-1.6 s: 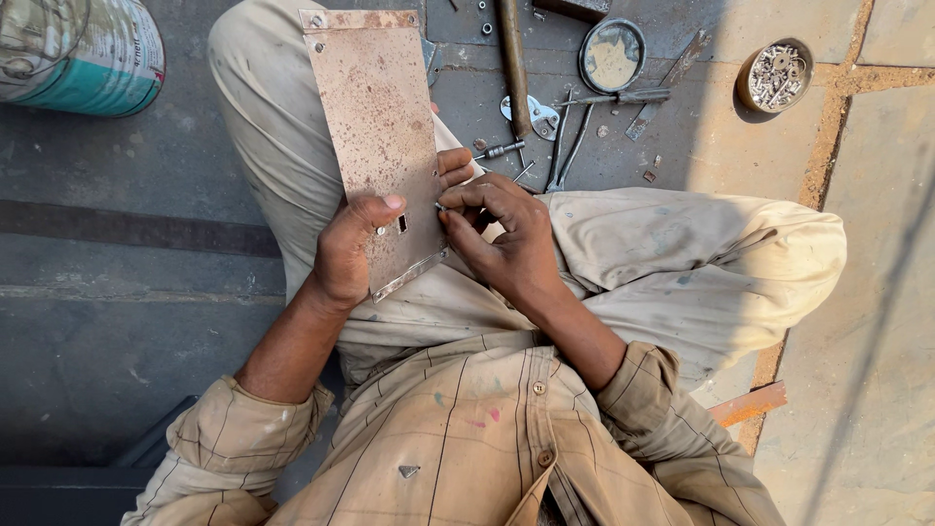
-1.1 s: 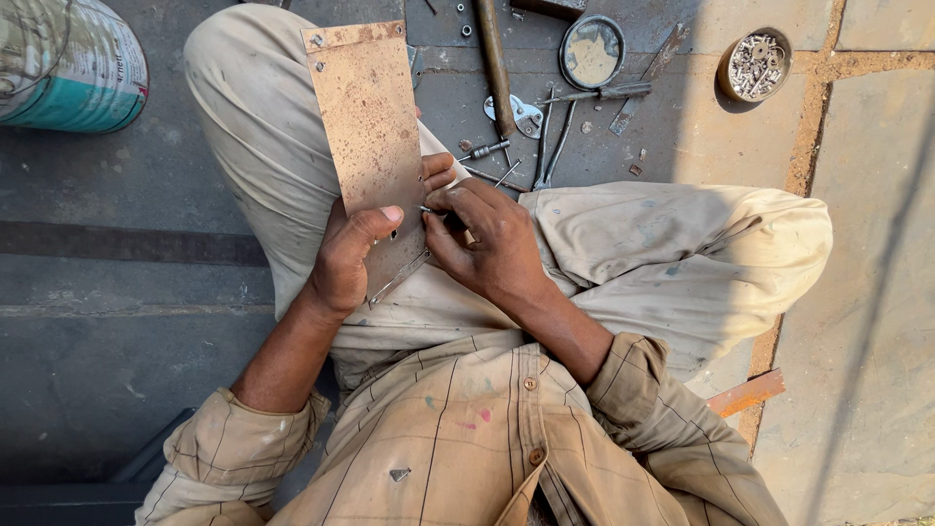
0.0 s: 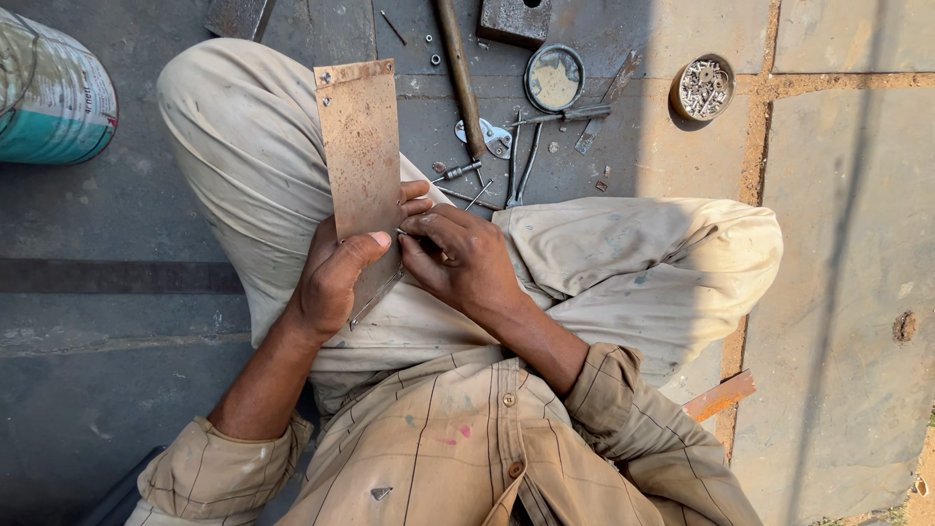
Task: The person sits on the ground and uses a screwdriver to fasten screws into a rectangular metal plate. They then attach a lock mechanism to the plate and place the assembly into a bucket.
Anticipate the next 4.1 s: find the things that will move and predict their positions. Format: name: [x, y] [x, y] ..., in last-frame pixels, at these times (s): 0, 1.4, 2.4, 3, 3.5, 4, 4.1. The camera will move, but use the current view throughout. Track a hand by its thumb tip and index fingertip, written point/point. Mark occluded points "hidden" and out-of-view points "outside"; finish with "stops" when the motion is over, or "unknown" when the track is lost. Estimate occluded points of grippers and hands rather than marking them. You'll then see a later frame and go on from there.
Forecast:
rusty rectangular metal plate: [362, 183] [361, 195] [316, 185] [338, 216] [345, 214] [351, 216] [356, 214]
slim metal screwdriver: [564, 115] [564, 115] [552, 122] [499, 251] [451, 292] [444, 288] [443, 288]
small silver screw: [400, 231] hidden [381, 237] [387, 275] [382, 276] stops
left hand: [375, 243]/[416, 187] [371, 233]/[415, 193] [290, 207]/[380, 158] [317, 234]/[398, 215] [337, 231]/[399, 220] [343, 233]/[402, 219] [347, 236]/[402, 221]
right hand: [406, 247]/[408, 231] [401, 243]/[405, 230] [558, 131]/[559, 117] [518, 256]/[502, 235] [484, 312]/[457, 286] [480, 313]/[449, 291] [479, 313]/[446, 290]

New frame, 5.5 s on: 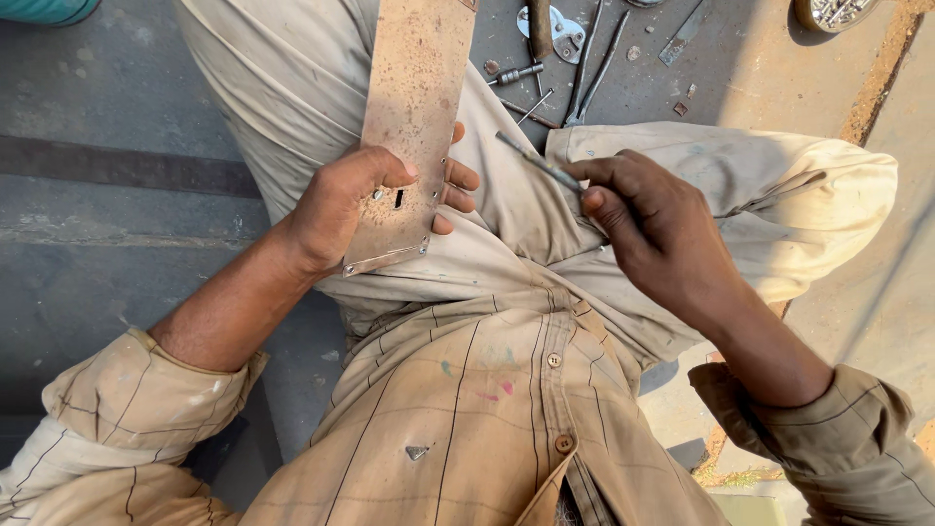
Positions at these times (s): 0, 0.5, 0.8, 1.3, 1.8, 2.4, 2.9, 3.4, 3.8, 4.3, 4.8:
rusty rectangular metal plate: [409, 114] [414, 119] [410, 124] [403, 124] [408, 119] [417, 115] [406, 121] [407, 132] stops
slim metal screwdriver: [570, 181] [616, 213] [650, 208] [623, 220] [614, 195] [474, 175] [466, 179] [460, 180] [461, 172] [466, 174] [448, 176]
small silver screw: hidden hidden hidden hidden [547, 220] [493, 200] [444, 182] hidden hidden hidden hidden
left hand: [399, 166]/[458, 136] [410, 164]/[468, 130] [406, 169]/[465, 133] [399, 172]/[463, 130] [395, 174]/[468, 126] [416, 179]/[461, 136] [410, 169]/[460, 117] stops
right hand: [593, 191]/[578, 178] [619, 236]/[623, 218] [635, 232]/[661, 237] [620, 238]/[632, 229] [554, 225]/[559, 215] [456, 201]/[459, 186] [451, 198]/[454, 180] [446, 197]/[455, 185] [443, 190]/[454, 183] [453, 197]/[461, 184] [448, 200]/[456, 181]

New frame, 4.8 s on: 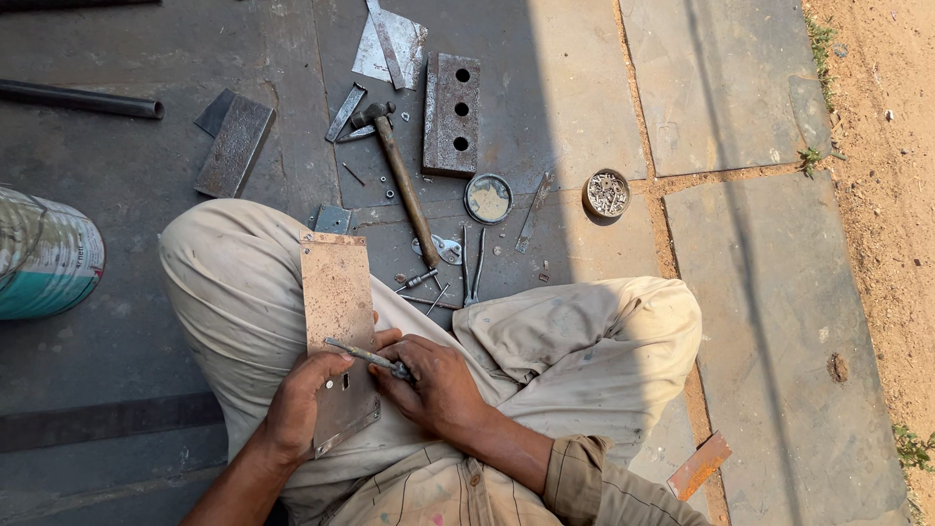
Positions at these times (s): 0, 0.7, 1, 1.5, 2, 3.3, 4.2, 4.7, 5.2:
rusty rectangular metal plate: [340, 336] [349, 331] [348, 332] [352, 331] [354, 331] [346, 339] [347, 332] [323, 311] [331, 308]
slim metal screwdriver: [375, 359] [408, 357] [412, 349] [398, 366] [394, 371] [391, 360] [422, 345] [444, 363] [424, 362]
small silver screw: hidden [394, 370] [395, 368] hidden hidden hidden [393, 369] [354, 363] [354, 357]
left hand: [343, 359]/[380, 331] [360, 365]/[375, 355] [362, 368]/[375, 363] [362, 372]/[393, 344] [364, 370]/[393, 346] [359, 368]/[386, 344] [354, 367]/[365, 359] [331, 355]/[361, 335] [337, 344]/[360, 339]
right hand: [378, 378]/[382, 362] [400, 378]/[395, 358] [398, 376]/[402, 361] [398, 383]/[398, 363] [401, 388]/[399, 364] [388, 376]/[398, 372] [402, 371]/[400, 354] [452, 382]/[443, 353] [442, 376]/[427, 360]

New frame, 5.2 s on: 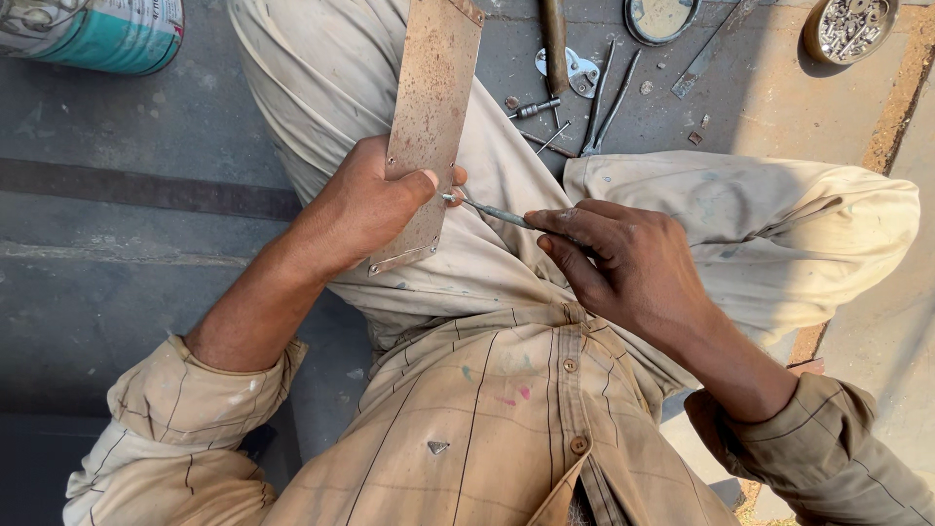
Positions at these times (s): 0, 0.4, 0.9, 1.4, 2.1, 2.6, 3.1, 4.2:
slim metal screwdriver: [529, 222] [524, 211] [512, 212] [504, 203] [498, 209] [505, 219] stops
small silver screw: [449, 197] [445, 189] [441, 187] [434, 176] [431, 176] [433, 183] [444, 183] [435, 183]
left hand: [430, 176]/[455, 174] [428, 172]/[451, 165] [425, 171]/[453, 163] [422, 159]/[448, 154] [424, 157]/[448, 159] [422, 161]/[447, 160] [429, 166]/[456, 163] [424, 161]/[450, 161]
right hand: [548, 243]/[533, 220] [547, 228]/[530, 209] [539, 244]/[513, 202] [529, 233]/[502, 200] [519, 226]/[500, 205] [519, 214]/[505, 231] [532, 237]/[514, 218] [504, 221]/[506, 239]

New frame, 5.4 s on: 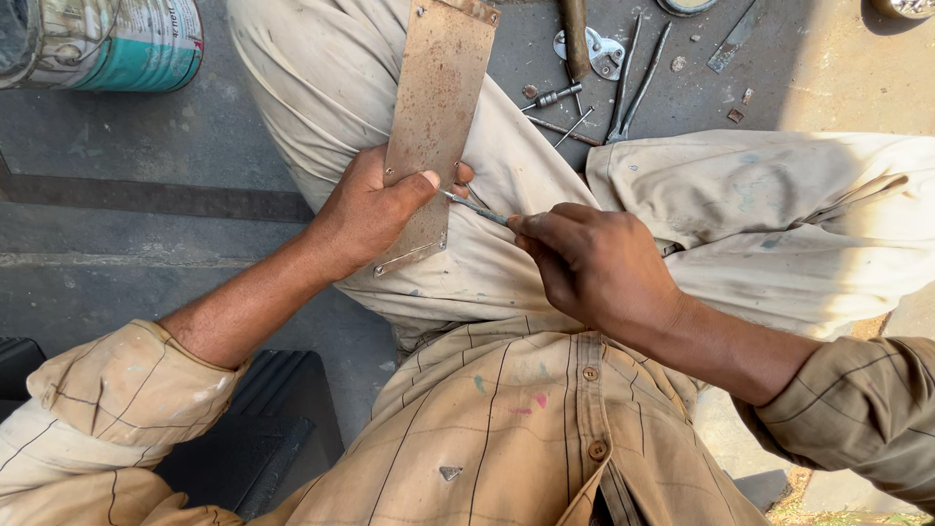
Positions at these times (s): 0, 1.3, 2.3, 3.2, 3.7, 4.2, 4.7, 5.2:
rusty rectangular metal plate: [432, 129] [431, 130] [428, 139] [420, 110] [426, 125] stops
slim metal screwdriver: [514, 224] [517, 224] [526, 241] [517, 227] [527, 247] [528, 238] [523, 240] [508, 220]
left hand: [433, 178]/[461, 173] [429, 175]/[462, 169] [424, 191]/[466, 173] [408, 174]/[460, 145] [416, 208]/[469, 182] [418, 212]/[471, 192] [420, 209]/[471, 187] [408, 200]/[462, 176]
right hand: [527, 244]/[518, 223] [530, 254]/[527, 227] [530, 239]/[535, 251] [510, 220]/[499, 224] [537, 271]/[528, 243] [546, 266]/[531, 235] [552, 278]/[523, 234] [519, 243]/[520, 221]

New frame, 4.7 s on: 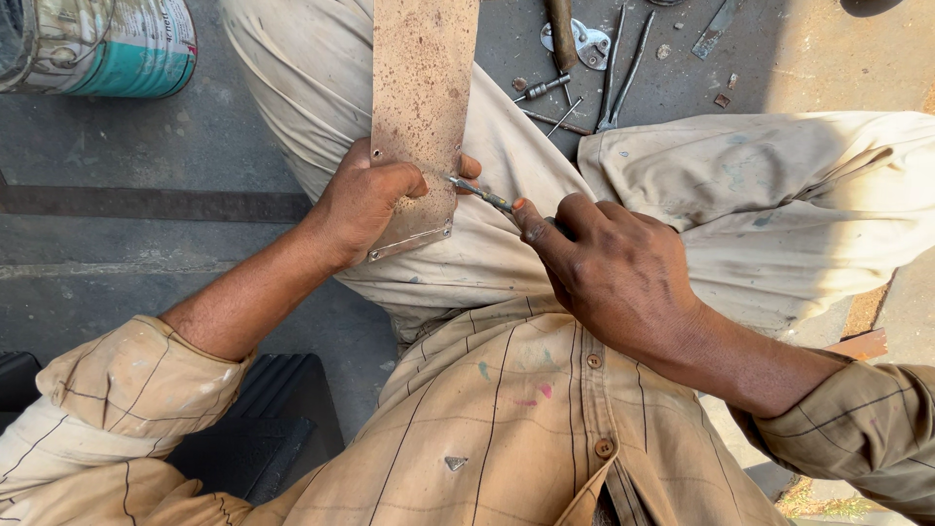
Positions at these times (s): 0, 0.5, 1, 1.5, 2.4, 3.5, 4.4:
slim metal screwdriver: [522, 213] [506, 195] [516, 212] [519, 219] [510, 210] [520, 211] [494, 191]
small silver screw: [451, 178] [438, 164] [451, 176] [450, 174] [443, 176] [447, 176] [435, 168]
left hand: [418, 185]/[467, 163] [406, 178]/[458, 153] [416, 190]/[468, 161] [411, 185]/[462, 160] [408, 188]/[459, 165] [407, 187]/[458, 166] [405, 159]/[431, 113]
right hand: [551, 251]/[521, 206] [518, 217]/[518, 196] [533, 236]/[528, 213] [519, 223]/[529, 227] [524, 239]/[522, 208] [524, 207]/[532, 205] [504, 221]/[503, 191]

